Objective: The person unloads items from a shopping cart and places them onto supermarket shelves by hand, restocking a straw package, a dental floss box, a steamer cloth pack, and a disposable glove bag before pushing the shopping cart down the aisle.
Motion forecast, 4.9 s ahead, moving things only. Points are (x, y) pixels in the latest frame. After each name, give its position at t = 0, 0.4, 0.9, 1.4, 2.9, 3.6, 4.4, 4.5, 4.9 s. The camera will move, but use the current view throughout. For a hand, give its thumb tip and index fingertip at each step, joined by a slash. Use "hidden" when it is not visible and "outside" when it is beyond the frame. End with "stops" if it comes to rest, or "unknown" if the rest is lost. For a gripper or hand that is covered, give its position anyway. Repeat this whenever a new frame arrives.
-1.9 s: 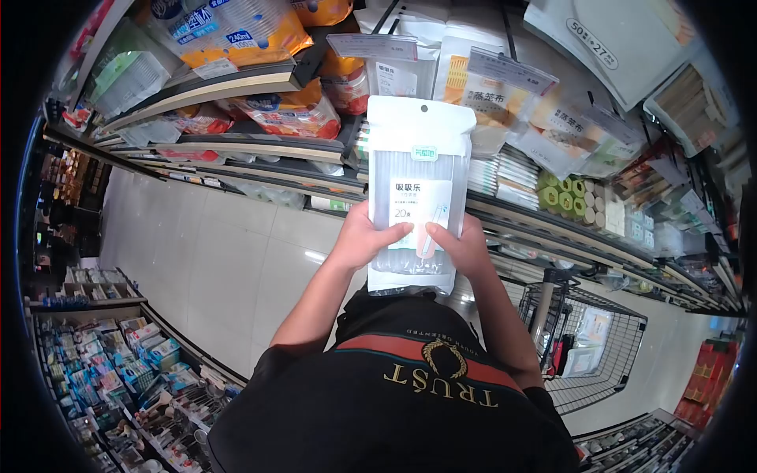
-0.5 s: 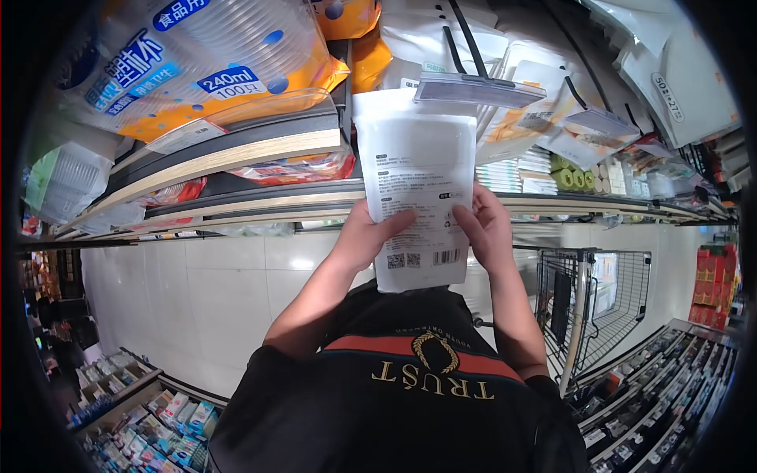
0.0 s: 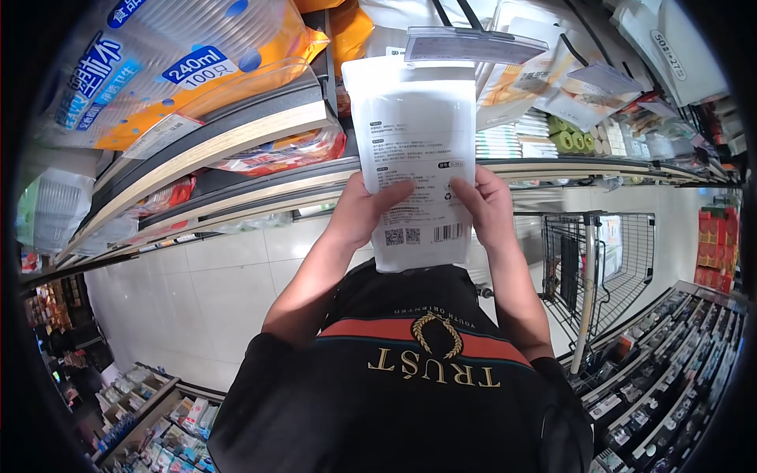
white translucent straw package: (416, 169) (422, 168) (421, 163) (424, 164) (430, 176) (411, 177) (421, 196) (421, 189) (432, 139)
left hand: (408, 186)/(416, 172) (410, 197)/(414, 180) (412, 179)/(413, 161) (416, 185)/(418, 167) (451, 250)/(402, 174) (411, 199)/(402, 178) (418, 212)/(415, 188) (420, 205)/(415, 181) (432, 153)/(421, 131)
right hand: (453, 181)/(443, 170) (459, 176)/(448, 166) (445, 252)/(446, 215) (446, 250)/(449, 217) (448, 238)/(460, 204) (423, 242)/(428, 204) (440, 134)/(448, 128) (441, 118)/(450, 112) (463, 61)/(466, 44)

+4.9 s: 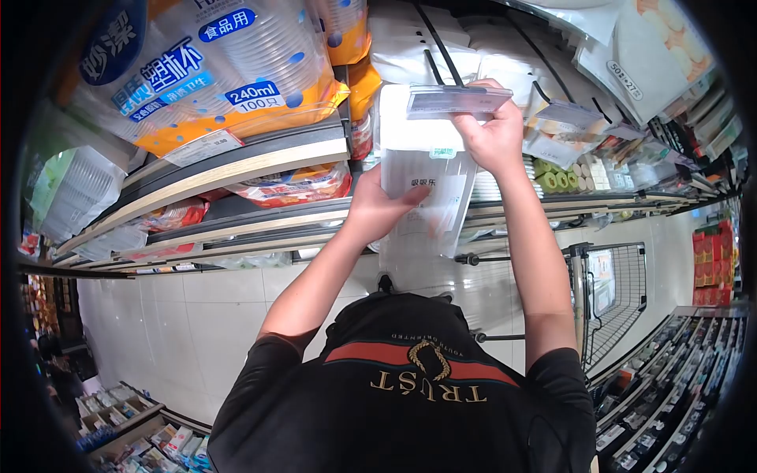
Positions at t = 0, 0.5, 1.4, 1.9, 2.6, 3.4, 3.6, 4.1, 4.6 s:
white translucent straw package: (427, 179) (423, 172) (414, 129) stops
black wire shopping cart: (594, 303) (594, 303) (594, 303) (594, 303) (594, 303) (610, 295) stops
left hand: (426, 189)/(418, 172) (424, 184)/(414, 165) (408, 126)/(404, 114) (407, 127)/(405, 114) (457, 250)/(460, 218) (594, 296)/(604, 292) (593, 297)/(602, 292) (580, 290)/(582, 286) (581, 290)/(583, 286)
right hand: (451, 111)/(454, 97) (461, 106)/(460, 88) (427, 85)/(441, 69) (431, 90)/(445, 73) (587, 290)/(598, 286) (597, 344)/(605, 346) (595, 343)/(604, 344) (582, 338)/(583, 341) (584, 338)/(583, 340)

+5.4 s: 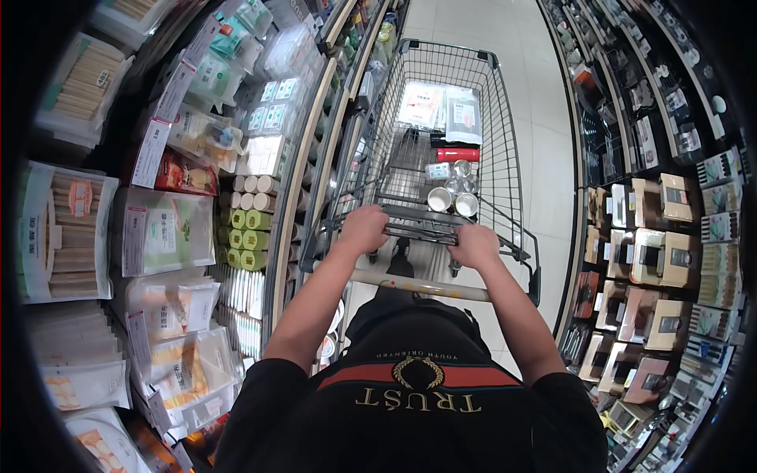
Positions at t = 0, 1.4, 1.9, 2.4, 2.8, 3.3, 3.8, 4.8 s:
white translucent straw package: (464, 117) (460, 104) (462, 104) (459, 92) (458, 88) (455, 121) (384, 160) (280, 312)
black wire shopping cart: (435, 154) (430, 134) (432, 131) (436, 124) (438, 131) (443, 136) (448, 142) (448, 142)
left hand: (383, 233)/(380, 228) (388, 217)/(386, 211) (391, 209)/(388, 203) (398, 206)/(394, 199) (398, 205)/(395, 199) (399, 204)/(399, 178) (384, 218)/(387, 191) (311, 359)/(295, 342)
right hand: (454, 247)/(460, 242) (464, 130)/(459, 138) (463, 128)/(460, 131) (469, 104)/(467, 106) (475, 106)/(472, 106) (476, 213)/(471, 201) (425, 273)/(422, 257) (348, 307)/(339, 299)

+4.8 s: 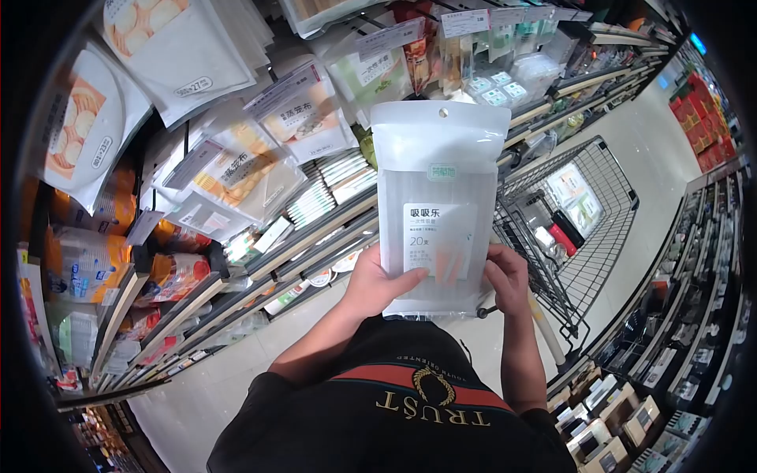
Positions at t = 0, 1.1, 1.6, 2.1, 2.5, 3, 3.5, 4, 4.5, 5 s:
white translucent straw package: (436, 216) (271, 257) (235, 267) (226, 270) (229, 271) (228, 260) (200, 275) (212, 280) (210, 276) (208, 264)
left hand: (422, 273)/(423, 248) (280, 304)/(273, 283) (247, 305)/(240, 289) (236, 308)/(231, 292) (238, 307)/(235, 293) (234, 317)/(205, 294) (219, 304)/(213, 288) (217, 299)/(216, 288) (216, 296)/(217, 285) (207, 283)/(207, 273)
right hand: (483, 264)/(477, 253) (295, 284)/(291, 275) (251, 287)/(252, 281) (240, 289)/(247, 283) (243, 291)/(247, 285) (237, 291)/(244, 278) (226, 329)/(209, 296) (222, 275)/(224, 240) (202, 247)/(205, 242) (214, 266)/(220, 258)

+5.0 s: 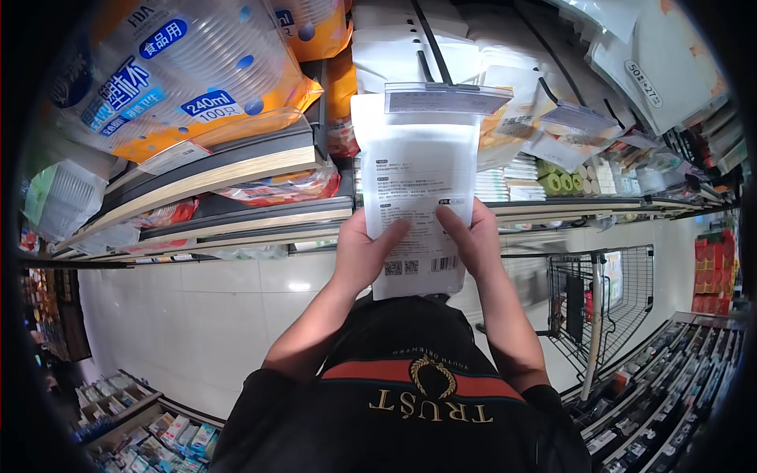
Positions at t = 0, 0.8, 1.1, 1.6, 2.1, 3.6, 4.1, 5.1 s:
white translucent straw package: (418, 199) (418, 184) (416, 185) (416, 188) (419, 214) (416, 226) (413, 229) (414, 170)
left hand: (404, 223)/(404, 209) (405, 191)/(407, 174) (404, 192)/(406, 177) (402, 200)/(404, 182) (408, 241)/(407, 227) (402, 245)/(400, 218) (407, 238)/(402, 217) (407, 178)/(398, 157)
right hand: (438, 210)/(436, 201) (436, 284)/(430, 278) (433, 291)/(427, 283) (433, 296)/(428, 282) (448, 243)/(444, 222) (501, 195)/(479, 182) (435, 165)/(442, 155) (455, 95)/(460, 74)

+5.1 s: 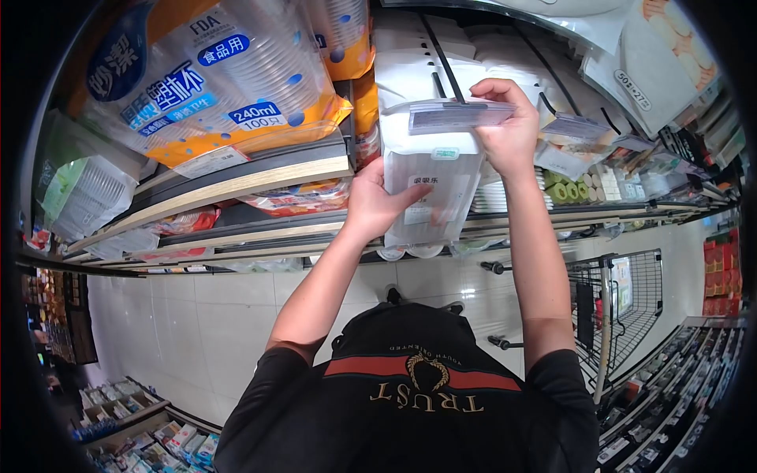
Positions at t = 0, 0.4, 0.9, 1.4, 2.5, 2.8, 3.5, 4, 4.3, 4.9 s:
white translucent straw package: (431, 181) (425, 163) (426, 149) (425, 157) stops
black wire shopping cart: (612, 307) (612, 307) (612, 307) (612, 307) (643, 319) (636, 315) (629, 318) (629, 314) (632, 304) (635, 294)
left hand: (425, 187)/(416, 169) (419, 167)/(409, 153) (420, 157)/(405, 139) (444, 265)/(431, 222) (616, 303)/(630, 296) (614, 301)/(622, 294) (604, 302)/(602, 294) (602, 298)/(601, 294) (601, 294)/(600, 292) (606, 288)/(605, 287)
right hand: (466, 111)/(470, 93) (454, 90)/(461, 81) (463, 98)/(467, 85) (545, 261)/(554, 248) (609, 347)/(623, 345) (608, 341)/(610, 346) (601, 347)/(600, 351) (602, 345)/(600, 350) (602, 345)/(600, 351) (607, 337)/(606, 344)

